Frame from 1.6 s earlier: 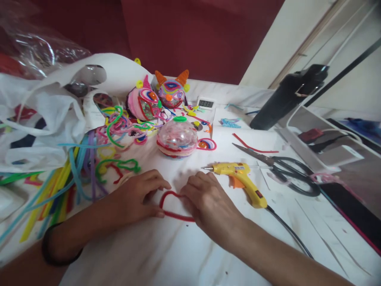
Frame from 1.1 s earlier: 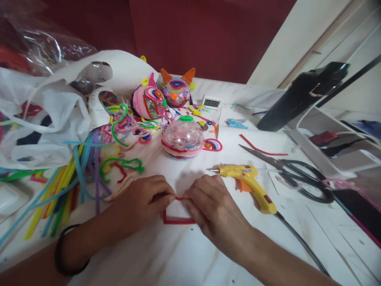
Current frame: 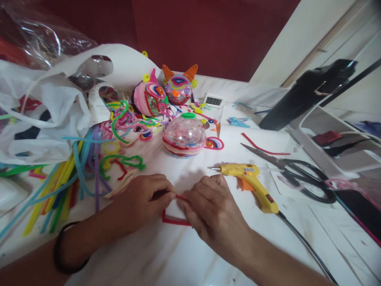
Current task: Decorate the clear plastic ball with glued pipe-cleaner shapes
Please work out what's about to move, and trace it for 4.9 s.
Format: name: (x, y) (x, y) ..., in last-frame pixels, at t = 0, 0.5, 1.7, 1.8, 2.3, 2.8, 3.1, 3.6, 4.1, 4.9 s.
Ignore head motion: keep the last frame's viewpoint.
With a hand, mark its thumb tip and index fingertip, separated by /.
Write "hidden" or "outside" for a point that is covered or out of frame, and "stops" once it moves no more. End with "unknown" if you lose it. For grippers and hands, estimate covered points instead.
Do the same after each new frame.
red pipe-cleaner loop: (180, 211) (180, 208) (185, 210) (185, 210) (185, 203) (192, 204) (190, 202) (190, 205) (188, 205) (185, 203)
left hand: (174, 193)/(173, 203) (175, 195)/(176, 204) (182, 194)/(183, 204) (183, 195)/(183, 206) (181, 188)/(179, 198) (199, 193)/(194, 199) (196, 188)/(192, 194) (197, 189)/(192, 197) (194, 188)/(188, 198) (195, 188)/(188, 196)
right hand: (184, 199)/(184, 207) (190, 199)/(189, 210) (196, 196)/(194, 209) (196, 196)/(195, 211) (200, 198)/(195, 191) (209, 195)/(198, 200) (206, 189)/(200, 192) (211, 191)/(205, 196) (205, 188)/(196, 193) (204, 192)/(200, 190)

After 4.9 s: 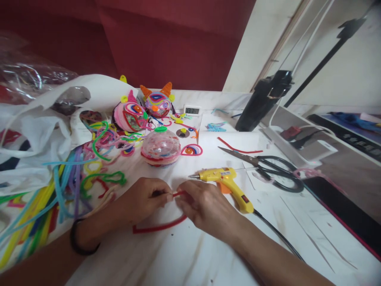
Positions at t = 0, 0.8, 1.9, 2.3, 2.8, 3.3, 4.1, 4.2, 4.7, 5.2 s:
red pipe-cleaner loop: (164, 213) (165, 212) (166, 210) (166, 210) (160, 212) (170, 207) (178, 207) (177, 207) (177, 207) (182, 210)
left hand: (173, 197)/(168, 206) (173, 234)/(175, 202) (174, 223)/(175, 209) (171, 219)/(175, 199) (136, 224)/(146, 184) (156, 221)/(162, 198) (167, 226)/(174, 204) (168, 223)/(173, 202) (171, 226)/(170, 205) (147, 171)/(145, 160)
right hand: (182, 200)/(179, 198) (195, 192)/(185, 192) (187, 205)/(181, 208) (223, 201)/(210, 189) (241, 204)/(237, 193) (246, 197)/(242, 189) (179, 210)/(180, 204) (180, 211)/(179, 206) (178, 212)/(176, 208) (184, 193)/(179, 168)

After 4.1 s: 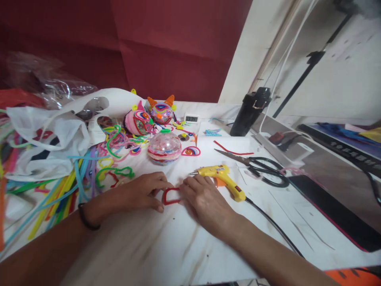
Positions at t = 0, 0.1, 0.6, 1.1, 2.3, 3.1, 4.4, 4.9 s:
red pipe-cleaner loop: (179, 195) (178, 195) (178, 196) (182, 197) (182, 197) (177, 197) (172, 178) (162, 167)
clear plastic ball with green cap: (164, 148) (164, 148) (164, 148) (162, 149) (161, 156) (161, 158) (164, 159) (164, 159)
left hand: (169, 210)/(175, 194) (170, 207)/(175, 193) (173, 210)/(171, 196) (154, 164)/(152, 155) (157, 158)/(150, 141) (159, 157)/(151, 139) (150, 154)/(154, 142) unknown
right hand: (180, 198)/(181, 195) (180, 198)/(179, 196) (178, 200)/(177, 198) (184, 180)/(180, 160) (170, 164)/(171, 150) (176, 208)/(169, 193) (184, 172)/(184, 178) (174, 160)/(172, 168)

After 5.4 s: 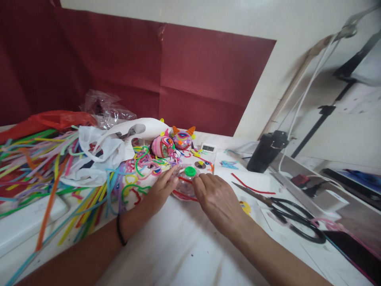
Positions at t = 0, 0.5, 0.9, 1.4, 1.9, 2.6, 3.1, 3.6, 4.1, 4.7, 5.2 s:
right hand: (200, 184)/(196, 190) (202, 184)/(198, 182) (204, 182)/(205, 185) (203, 183)/(201, 186) (208, 184)/(204, 183) (206, 181)/(205, 181) (206, 182)/(206, 182) (209, 184)/(206, 184) (211, 186)/(206, 182) (214, 187)/(207, 184) (214, 188)/(207, 185)

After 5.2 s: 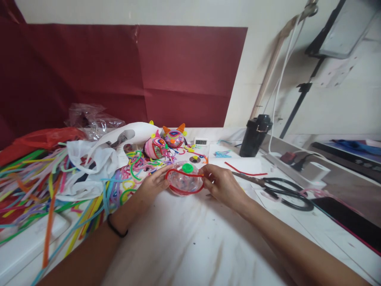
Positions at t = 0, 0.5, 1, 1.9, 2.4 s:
red pipe-cleaner loop: (185, 183) (186, 181) (205, 209) (204, 255) (204, 255)
left hand: (174, 179)/(174, 165) (180, 195)/(173, 165) (187, 194)/(176, 164) (189, 188)/(171, 161) (189, 194)/(174, 168)
right hand: (207, 180)/(200, 178) (211, 178)/(204, 177) (229, 205)/(231, 209) (243, 208)/(247, 208) (246, 207)/(250, 211)

